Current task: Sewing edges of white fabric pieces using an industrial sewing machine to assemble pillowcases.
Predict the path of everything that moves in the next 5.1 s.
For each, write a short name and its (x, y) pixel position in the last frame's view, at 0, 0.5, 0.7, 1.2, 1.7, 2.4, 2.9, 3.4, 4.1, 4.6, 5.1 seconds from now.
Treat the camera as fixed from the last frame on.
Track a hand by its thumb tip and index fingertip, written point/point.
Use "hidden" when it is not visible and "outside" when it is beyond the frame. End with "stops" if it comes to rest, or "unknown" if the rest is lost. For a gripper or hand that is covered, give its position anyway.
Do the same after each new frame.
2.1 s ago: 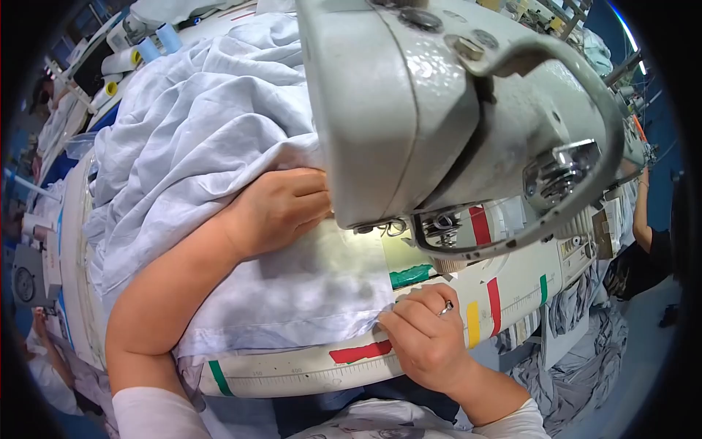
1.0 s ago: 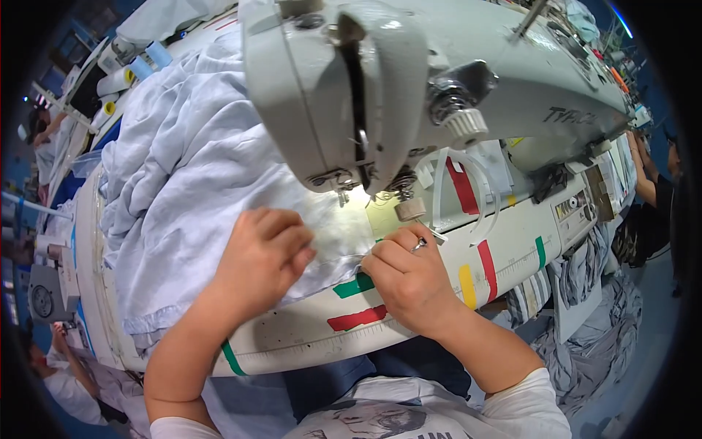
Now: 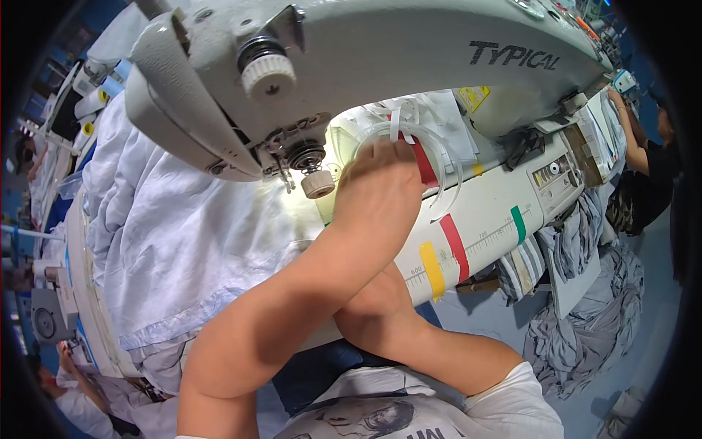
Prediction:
large white fabric piece: (181, 230) (181, 239) (183, 234) (167, 207) (178, 200) (176, 202) (168, 199) (173, 195) (175, 179) (169, 167) (171, 167)
white ribbon strip: (395, 132) (419, 145) (406, 240) (265, 224) (275, 221) (285, 219) (295, 216) (292, 218) (214, 227) (195, 211) (193, 204)
left hand: (400, 183)/(398, 161) (420, 179)/(419, 172) (368, 278)/(380, 265) (263, 246)/(273, 225) (293, 248)/(303, 224) (296, 248)/(307, 224) (291, 252)/(304, 225) (294, 257)/(309, 227) (313, 276)/(301, 216) (307, 262)/(297, 217) (300, 254)/(296, 215)
right hand: (328, 303)/(313, 283) (335, 303)/(319, 289) (332, 294)/(319, 268) (337, 287)/(326, 252) (343, 291)/(331, 255) (373, 248)/(379, 199) (384, 241)/(401, 192) (398, 235)/(408, 190) (379, 230)/(386, 193) (383, 209)/(390, 172) (384, 205)/(390, 172)

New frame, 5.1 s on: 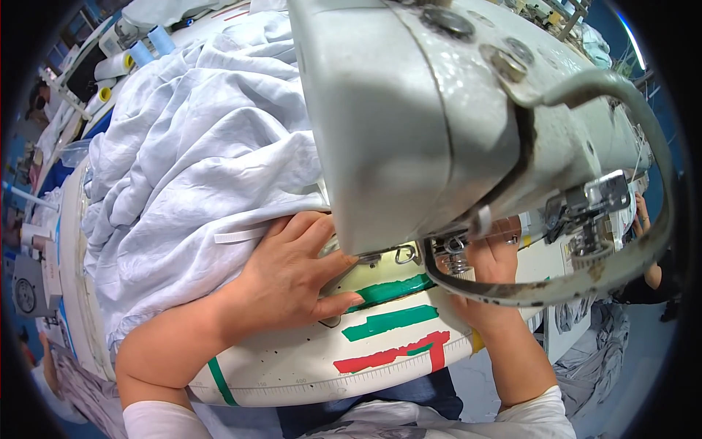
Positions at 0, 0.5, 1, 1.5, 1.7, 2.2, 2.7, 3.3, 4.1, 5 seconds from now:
large white fabric piece: (208, 170) (208, 177) (203, 168) (205, 167) (203, 169) (205, 169) (208, 173) (208, 179) (192, 236) (176, 238)
white ribbon strip: (247, 235) (247, 244) (246, 247) (242, 234) (240, 234) (242, 233) (239, 240) (240, 241) (286, 241) (248, 280)
left hand: (350, 299)/(352, 257) (353, 307)/(371, 247) (352, 312)/(372, 251) (346, 308)/(360, 252) (345, 307)/(358, 252) (338, 291)/(343, 240) (341, 294)/(346, 240) (339, 294)/(347, 241) (203, 345)/(203, 319) (184, 345)/(179, 339)
right hand: (442, 261)/(457, 231) (440, 232)/(440, 219) (444, 244)/(443, 235) (438, 274)/(443, 269) (436, 275)/(441, 270) (442, 230)/(443, 225) (445, 227)/(454, 233) (445, 223)/(457, 232) (425, 353)/(425, 350) (417, 381)/(418, 381)

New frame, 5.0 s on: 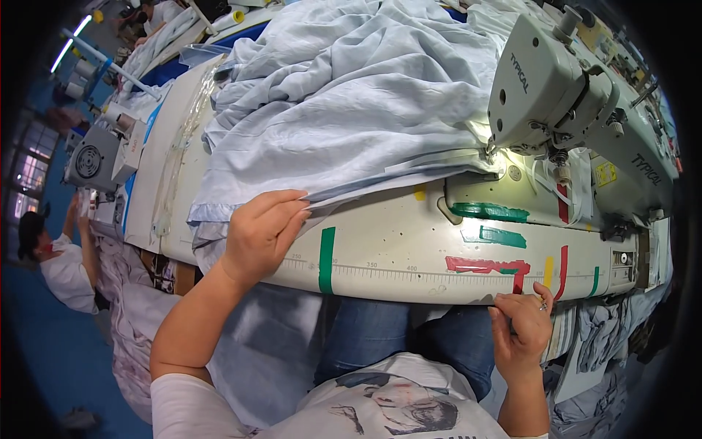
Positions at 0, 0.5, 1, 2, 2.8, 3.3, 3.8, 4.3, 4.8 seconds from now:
large white fabric piece: (346, 121) (342, 122) (383, 172) (402, 163) (393, 140) (388, 128) (387, 121) (379, 136) (379, 128)
white ribbon strip: (400, 170) (393, 184) (471, 229) (478, 224) (467, 138) (467, 116) stops
left hand: (303, 216)/(303, 207) (290, 221)/(274, 234) (447, 310)/(458, 296) (462, 261)/(483, 214) (450, 223)/(485, 191) (452, 191)/(472, 167) (450, 196)/(470, 173) (449, 152)/(454, 142) (454, 181)/(471, 162)
right hand: (496, 311)/(499, 306) (478, 310)/(481, 302) (441, 349)/(433, 331) (474, 359)/(462, 342) (481, 304)/(469, 279) (490, 243)/(480, 223) (498, 227)/(485, 207) (497, 236)/(491, 224) (503, 212)/(493, 196)

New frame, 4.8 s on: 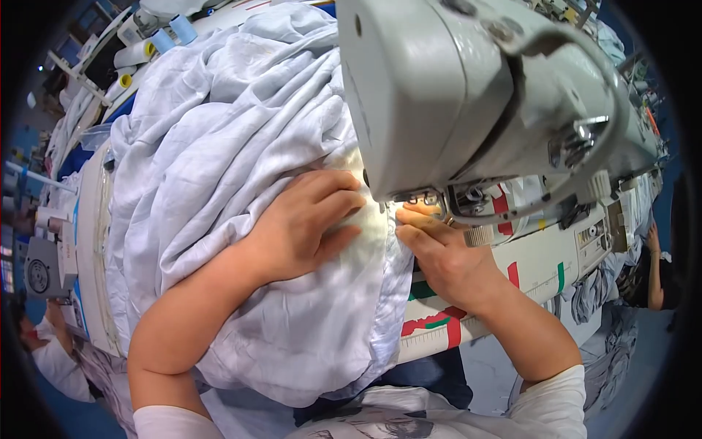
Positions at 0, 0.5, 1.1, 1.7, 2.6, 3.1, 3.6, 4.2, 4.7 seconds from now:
large white fabric piece: (247, 198) (243, 196) (218, 189) (249, 209) (256, 201) (250, 194) (243, 193) (247, 187) (249, 190)
white ribbon strip: (345, 148) (345, 148) (346, 69) hidden hidden hidden hidden hidden hidden
left hand: (347, 234)/(361, 207) (227, 48)/(219, 39) (345, 64)/(347, 46) (364, 265)/(366, 250) (376, 284)/(389, 251) (363, 265)/(378, 234) (359, 258)/(375, 232) (350, 257)/(373, 229) (356, 270)/(379, 236)
right hand: (422, 245)/(403, 233) (418, 304)/(395, 298) (426, 313)/(402, 304) (417, 296)/(400, 280) (432, 316)/(419, 310) (420, 304)/(412, 290) (366, 367)/(371, 332) (397, 291)/(380, 262) (427, 288)/(419, 271)

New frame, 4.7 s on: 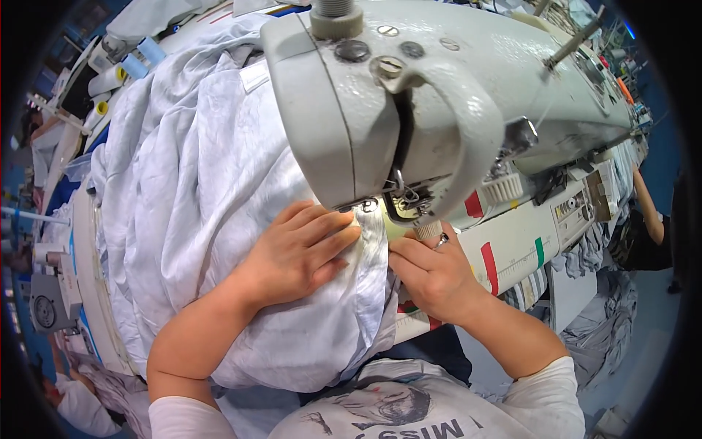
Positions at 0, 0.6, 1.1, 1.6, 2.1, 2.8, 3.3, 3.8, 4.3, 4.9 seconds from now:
large white fabric piece: (230, 203) (232, 204) (233, 199) (225, 200) (216, 177) (238, 236) (188, 212) (197, 191) (195, 185) (190, 178)
bunch of white ribbons: hidden hidden hidden hidden hidden hidden (457, 203) (471, 235) (450, 214) (450, 214)
left hand: (338, 264)/(354, 231) (348, 277)/(363, 236) (349, 277)/(364, 237) (328, 118)/(336, 94) (331, 63)/(323, 43) (403, 256)/(370, 215) (321, 208)/(326, 200) (333, 244)/(348, 222) (333, 251)/(340, 235) (321, 232)/(333, 220)
right hand: (406, 274)/(396, 258) (392, 268)/(379, 241) (386, 265)/(385, 238) (398, 264)/(390, 234) (397, 267)/(391, 241) (391, 99)/(390, 83) (445, 140)/(446, 124) (463, 165)/(465, 153) (391, 245)/(378, 228) (401, 244)/(395, 233)

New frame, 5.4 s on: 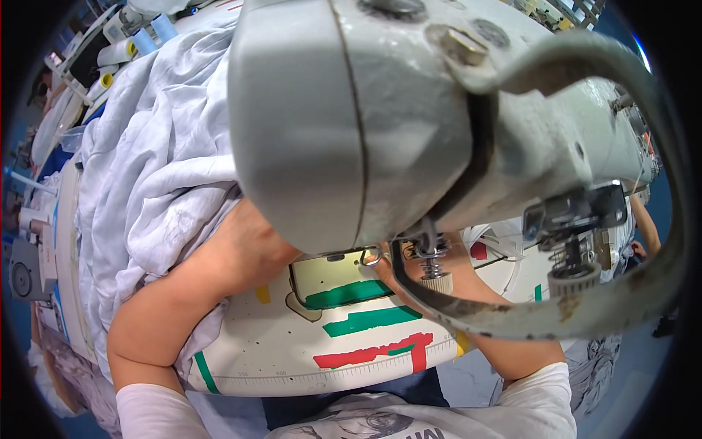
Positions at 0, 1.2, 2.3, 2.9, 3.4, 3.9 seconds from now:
large white fabric piece: (165, 176) (191, 170) (171, 139) (134, 337) (148, 311) (68, 319)
left hand: (299, 242)/(312, 229) (306, 257)/(334, 234) (117, 169)/(86, 150) (63, 233)/(59, 226) (103, 360)/(99, 352) outside/(173, 435)
right hand: (378, 261)/(396, 253) (448, 214)/(431, 186) (460, 358)/(464, 335) (195, 308)/(132, 280) (278, 312)/(225, 277) (156, 275)/(148, 255)

